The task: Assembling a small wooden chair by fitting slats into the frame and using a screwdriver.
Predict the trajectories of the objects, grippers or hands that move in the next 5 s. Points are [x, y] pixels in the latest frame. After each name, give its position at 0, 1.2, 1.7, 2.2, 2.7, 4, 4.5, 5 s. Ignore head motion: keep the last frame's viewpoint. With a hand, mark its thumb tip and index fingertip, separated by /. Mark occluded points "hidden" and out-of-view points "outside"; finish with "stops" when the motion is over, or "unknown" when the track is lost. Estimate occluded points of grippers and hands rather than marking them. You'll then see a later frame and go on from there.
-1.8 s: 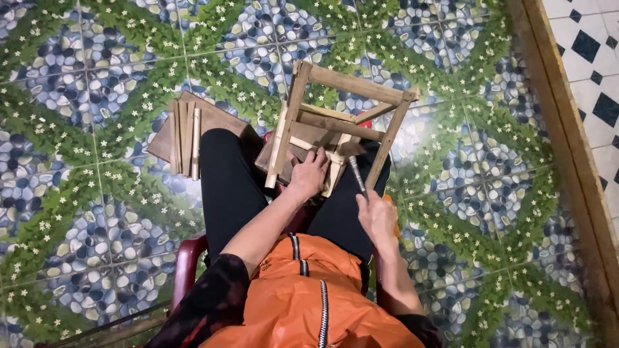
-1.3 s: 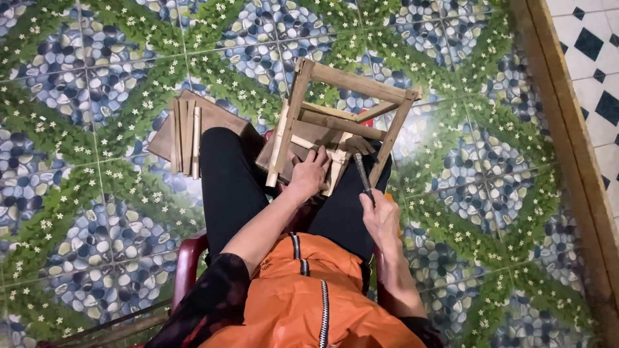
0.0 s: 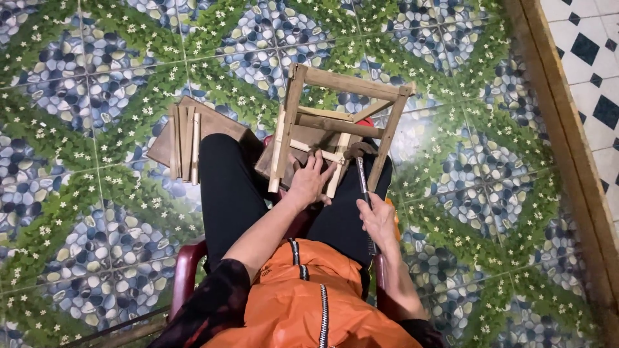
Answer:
claw hammer with black grip: [365, 189] [356, 182] [358, 181] [353, 182] [351, 181] [350, 198] stops
left hand: [330, 203]/[334, 166] [331, 193]/[326, 152] [327, 183]/[326, 153] [327, 188]/[326, 150] [330, 195]/[326, 147] [320, 146]/[324, 148] [320, 135]/[324, 132] [322, 141]/[325, 136]
right hand: [361, 204]/[359, 201] [353, 198]/[358, 190] [354, 197]/[360, 190] [349, 202]/[354, 194] [348, 199]/[352, 194] [346, 211]/[348, 209] stops

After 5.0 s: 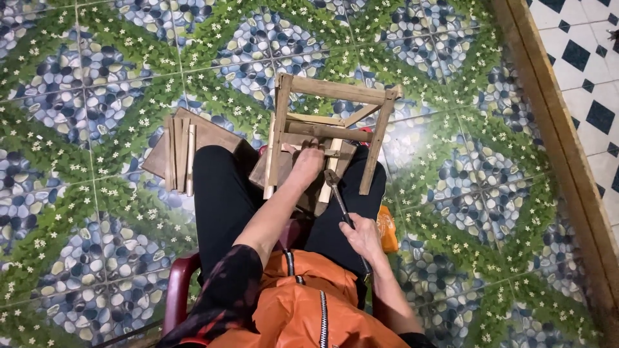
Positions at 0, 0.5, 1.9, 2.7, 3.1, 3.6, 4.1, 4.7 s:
claw hammer with black grip: [343, 209] [343, 210] [342, 211] [342, 212] [347, 210] [341, 214] [346, 212] [357, 209]
left hand: [317, 154]/[320, 149] [316, 178]/[321, 160] [285, 198]/[302, 184] [292, 196]/[303, 181] [303, 198]/[313, 186] [310, 184]/[313, 159] [321, 179]/[315, 156] [321, 180]/[317, 155]
right hand: [342, 226]/[342, 222] [343, 226]/[342, 221] [343, 226]/[342, 224] [343, 231]/[342, 228] [348, 229]/[347, 227] [342, 227]/[340, 223] [347, 228]/[345, 228] [354, 221]/[354, 226]

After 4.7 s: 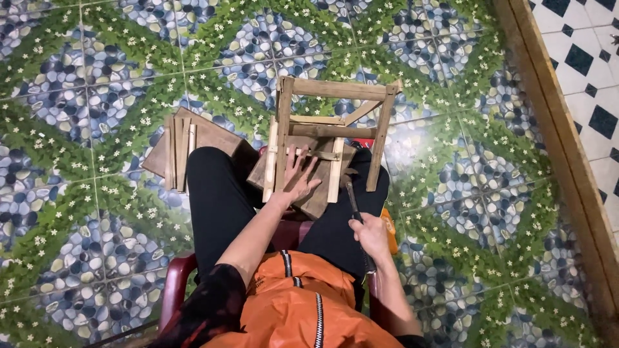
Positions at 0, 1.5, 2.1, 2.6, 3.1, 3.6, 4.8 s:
small wooden chair frame: [328, 131] [323, 136] [318, 134] [313, 128] [313, 125] [314, 124] [320, 136]
claw hammer with black grip: [356, 211] [343, 216] [408, 198] [369, 212] [356, 213] stops
left hand: [321, 181]/[317, 156] [312, 203]/[317, 184] [299, 203]/[303, 183] [296, 191]/[298, 177] [294, 193]/[294, 176] [297, 187]/[297, 173] [301, 192]/[299, 185]
right hand: [352, 223]/[352, 228] [343, 234]/[341, 229] [396, 221]/[394, 209] [366, 226]/[363, 220] [352, 227]/[351, 219] [350, 230]/[348, 222] [351, 232]/[350, 225]

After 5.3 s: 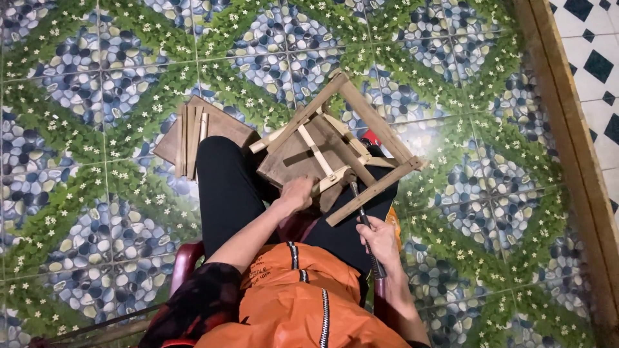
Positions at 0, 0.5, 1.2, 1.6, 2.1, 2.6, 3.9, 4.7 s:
small wooden chair frame: [337, 145] [336, 145] [338, 145] [337, 144] [335, 142] [335, 141] [336, 143] [334, 128]
claw hammer with black grip: [363, 215] [363, 214] [363, 215] [361, 214] [359, 211] [357, 211] [359, 211] [371, 204]
left hand: [309, 198]/[310, 181] [316, 188]/[326, 160] [316, 188]/[330, 163] [318, 184]/[323, 157] [323, 176]/[320, 151] [326, 170]/[326, 156] [329, 178]/[320, 175] [336, 179]/[333, 166]
right hand: [359, 227]/[357, 220] [359, 227]/[358, 220] [359, 226]/[357, 219] [358, 226]/[356, 218] [357, 226]/[356, 218] [355, 224]/[354, 218] [357, 223]/[355, 218] [367, 211]/[365, 208]

